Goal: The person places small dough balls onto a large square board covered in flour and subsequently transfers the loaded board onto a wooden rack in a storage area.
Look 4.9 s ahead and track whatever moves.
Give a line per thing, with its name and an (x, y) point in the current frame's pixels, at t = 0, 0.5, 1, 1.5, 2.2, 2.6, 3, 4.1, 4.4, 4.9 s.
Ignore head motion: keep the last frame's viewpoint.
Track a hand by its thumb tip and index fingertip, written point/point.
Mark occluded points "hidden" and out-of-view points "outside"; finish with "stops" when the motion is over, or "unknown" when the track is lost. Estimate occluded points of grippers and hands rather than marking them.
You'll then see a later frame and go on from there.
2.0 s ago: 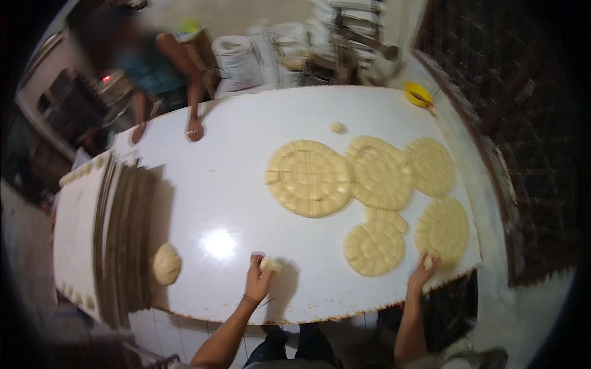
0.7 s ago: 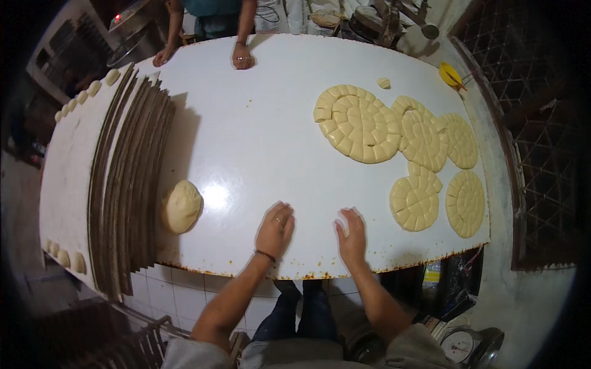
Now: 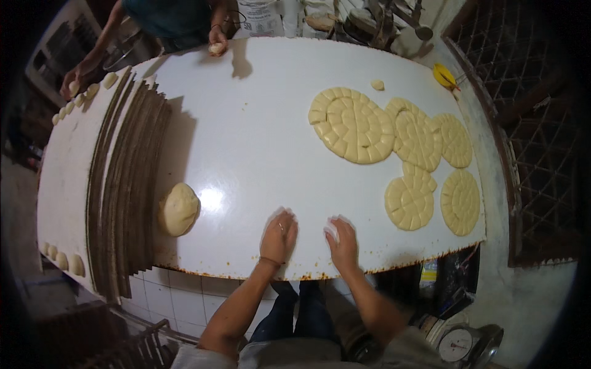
small dough ball: hidden hidden hidden (21, 223) (32, 242) stops
small dough ball: (362, 248) (358, 243) (312, 219) (214, 165) (36, 247) stops
left hand: (293, 226)/(290, 219) (281, 247)/(280, 240) (291, 244)/(290, 238) (30, 217)/(25, 213) (155, 287)/(159, 287) (284, 262)/(284, 259) (394, 185)/(382, 170) (285, 239)/(285, 222) (276, 213)/(277, 199) (254, 252)/(258, 243)
right hand: (326, 235)/(331, 224) (350, 242)/(352, 234) (341, 237)/(347, 226) (217, 172)/(223, 152) (32, 233)/(30, 220) (345, 245)/(347, 240) (407, 239)/(407, 236) (296, 247)/(294, 231) (303, 220)/(306, 205) (331, 249)/(332, 238)

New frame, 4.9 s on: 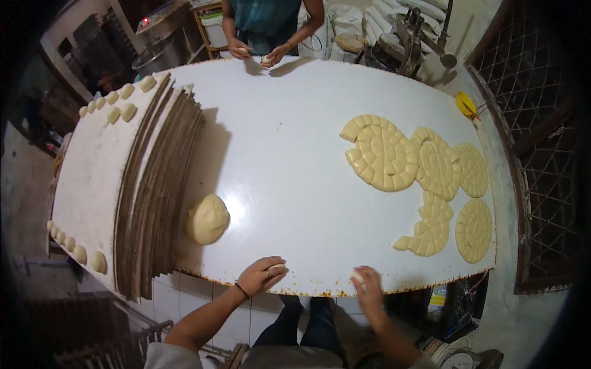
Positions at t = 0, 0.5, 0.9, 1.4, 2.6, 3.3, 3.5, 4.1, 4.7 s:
small dough ball: (276, 268) (278, 266) (279, 265) (281, 263) (76, 216) (71, 226) stops
small dough ball: (357, 276) (360, 273) (363, 270) (366, 267) (105, 214) (82, 218) stops
small dough ball: hidden hidden hidden hidden hidden hidden hidden (268, 251) (256, 280)
small dough ball: hidden hidden hidden hidden hidden hidden hidden (354, 252) (344, 278)
left hand: (280, 273)/(285, 266) (301, 235)/(302, 227) (303, 248)/(303, 240) (287, 269)/(289, 263) (96, 218)/(90, 203) (310, 298)/(311, 289) (380, 245)/(383, 224) (272, 255)/(263, 239) (264, 281)/(269, 274)
right hand: (352, 278)/(354, 269) (345, 245)/(350, 233) (335, 254)/(340, 244) (359, 268)/(363, 259) (113, 223)/(115, 199) (384, 282)/(388, 276) (392, 252)/(401, 236) (339, 255)/(347, 240) (333, 284)/(337, 271)

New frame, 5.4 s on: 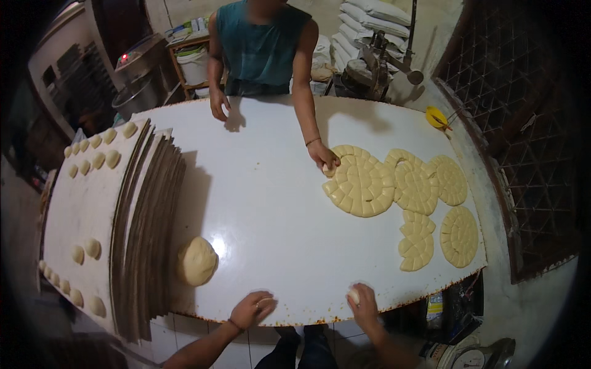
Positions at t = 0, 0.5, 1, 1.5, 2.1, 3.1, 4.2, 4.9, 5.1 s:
small dough ball: (265, 303) (237, 300) (203, 295) (157, 284) (55, 241) (51, 245) stops
small dough ball: (354, 295) (335, 288) (313, 279) (286, 266) (62, 240) (58, 244) stops
small dough ball: hidden hidden hidden hidden hidden hidden (365, 293) (340, 293) (333, 292)
left hand: (270, 308)/(272, 301) (294, 289)/(294, 281) (288, 293)/(286, 286) (151, 299)/(153, 275) (51, 250)/(44, 237) (298, 319)/(294, 311) (316, 309)/(321, 306) (268, 277)/(270, 266) (253, 306)/(258, 297)
right hand: (347, 297)/(351, 287) (330, 293)/(332, 284) (339, 285)/(343, 274) (281, 272)/(284, 260) (61, 246)/(56, 225) (402, 253)/(403, 256) (356, 296)/(354, 296) (313, 278)/(316, 269) (325, 297)/(325, 284)

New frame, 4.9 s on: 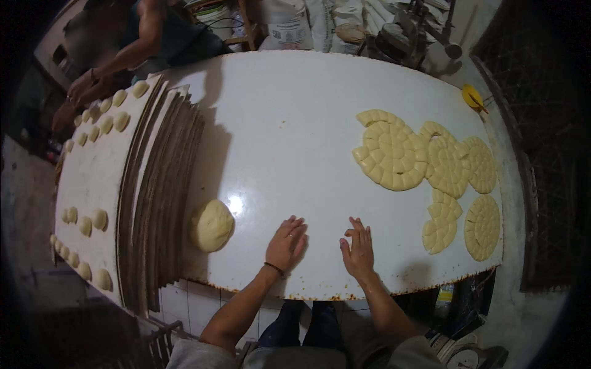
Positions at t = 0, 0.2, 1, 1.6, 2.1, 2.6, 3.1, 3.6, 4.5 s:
small dough ball: hidden (270, 274) hidden hidden hidden (216, 298) (56, 208) (50, 213) (50, 213)
small dough ball: (366, 272) (359, 271) hidden hidden hidden hidden (69, 208) (55, 211) (54, 217)
left hand: (297, 248)/(300, 237) (278, 276)/(284, 268) (293, 255)/(294, 246) (289, 252)/(291, 243) (293, 271)/(294, 262) (209, 310)/(223, 297) (67, 208)/(62, 199) (95, 286)/(96, 285) (162, 315)/(164, 314)
right hand: (343, 253)/(346, 244) (350, 274)/(353, 260) (351, 254)/(355, 242) (347, 260)/(351, 246) (351, 264)/(353, 253) (367, 260)/(362, 259) (87, 212)/(89, 187) (61, 211)/(63, 199) (73, 203)/(79, 200)

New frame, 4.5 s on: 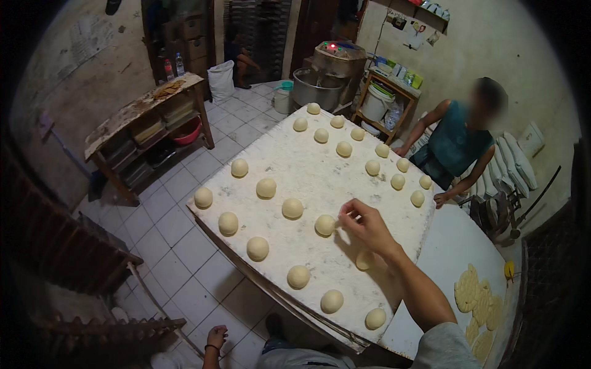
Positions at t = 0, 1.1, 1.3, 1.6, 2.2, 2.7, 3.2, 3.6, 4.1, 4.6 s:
small dough ball: hidden hidden hidden (421, 353) hidden hidden hidden hidden (435, 308) (372, 210)
small dough ball: hidden hidden (441, 362) (437, 344) (438, 337) hidden hidden hidden (436, 309) (400, 220)
left hand: (221, 329)/(222, 328) (382, 363)/(378, 360) outside/(392, 368) (417, 355)/(413, 354) (403, 323)/(407, 317) (402, 333)/(405, 330) (404, 326)/(408, 321) (410, 323)/(411, 319) (432, 310)/(431, 297) (374, 221)/(372, 191)
right hand: (335, 218)/(336, 218) (459, 336)/(456, 341) (440, 358)/(438, 362) (435, 346)/(437, 346) (430, 335)/(435, 328) (418, 343)/(423, 336) (427, 334)/(431, 328) (425, 336)/(428, 331) (430, 310)/(427, 303) (397, 230)/(402, 211)

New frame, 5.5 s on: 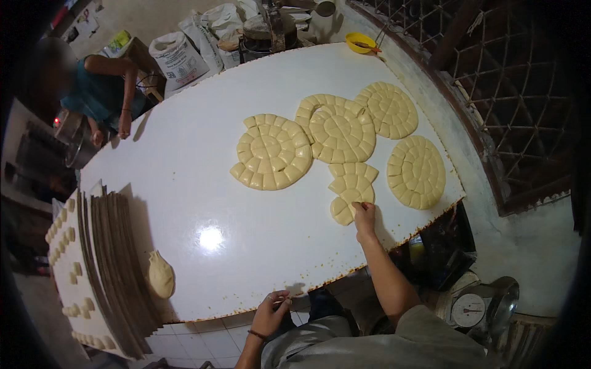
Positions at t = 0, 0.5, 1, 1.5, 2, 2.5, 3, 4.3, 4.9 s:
small dough ball: hidden (340, 211) (253, 278) hidden hidden hidden hidden (59, 271) (59, 271)
small dough ball: hidden (359, 209) (314, 258) (327, 245) (329, 241) (331, 237) hidden (56, 264) (64, 264)
left hand: (289, 301)/(287, 294) (343, 221)/(334, 205) (252, 281)/(248, 281) (254, 279)/(255, 272) (266, 273)/(266, 264) (255, 266)/(253, 261) (262, 266)/(260, 262) (58, 287)/(54, 283) (64, 296)/(69, 298)
right hand: (356, 199)/(356, 203) (355, 211)/(361, 207) (314, 250)/(310, 242) (313, 249)/(309, 236) (301, 258)/(300, 248) (316, 241)/(317, 231) (314, 252)/(312, 241) (53, 280)/(49, 271) (87, 262)/(90, 252)

